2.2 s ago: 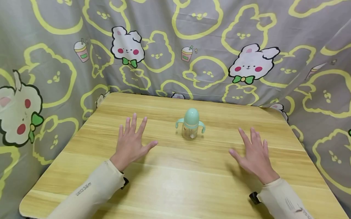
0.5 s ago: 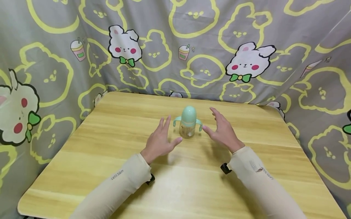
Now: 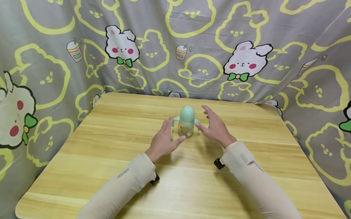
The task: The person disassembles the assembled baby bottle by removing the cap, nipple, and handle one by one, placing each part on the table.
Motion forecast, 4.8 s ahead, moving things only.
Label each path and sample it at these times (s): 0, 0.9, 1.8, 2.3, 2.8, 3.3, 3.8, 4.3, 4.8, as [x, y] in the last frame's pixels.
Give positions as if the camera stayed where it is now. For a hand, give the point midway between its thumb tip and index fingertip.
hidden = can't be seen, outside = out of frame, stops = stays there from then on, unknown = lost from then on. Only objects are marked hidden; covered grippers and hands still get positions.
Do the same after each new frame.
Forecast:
left hand: [178, 126] [184, 127] [187, 123] [188, 124] [187, 125] stops
right hand: [199, 115] [189, 114] [185, 114] [188, 115] stops

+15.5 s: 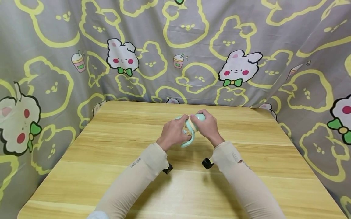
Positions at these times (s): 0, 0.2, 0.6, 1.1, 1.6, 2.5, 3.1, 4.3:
mint green dome bottle cap: [200, 118] [200, 118] [200, 118] [200, 118] [200, 118] [199, 118] [211, 114] [216, 117]
right hand: [194, 116] [194, 116] [195, 116] [195, 116] [195, 116] [195, 115] [208, 109] [214, 112]

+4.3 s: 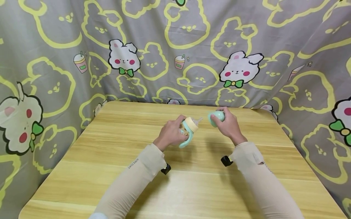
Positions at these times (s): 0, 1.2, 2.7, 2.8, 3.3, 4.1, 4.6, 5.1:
mint green dome bottle cap: [217, 117] [231, 124] [245, 133] [245, 133] [245, 136] stops
right hand: [215, 112] [231, 121] [246, 130] [245, 131] [246, 132] [246, 134] [245, 134] [246, 131]

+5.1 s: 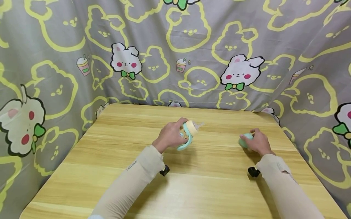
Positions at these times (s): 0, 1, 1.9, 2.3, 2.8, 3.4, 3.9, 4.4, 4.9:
clear baby bottle with mint handles: [183, 134] [186, 133] [190, 132] [191, 133] [190, 133] [188, 132] stops
right hand: [248, 133] [218, 116] [197, 118] [196, 122] stops

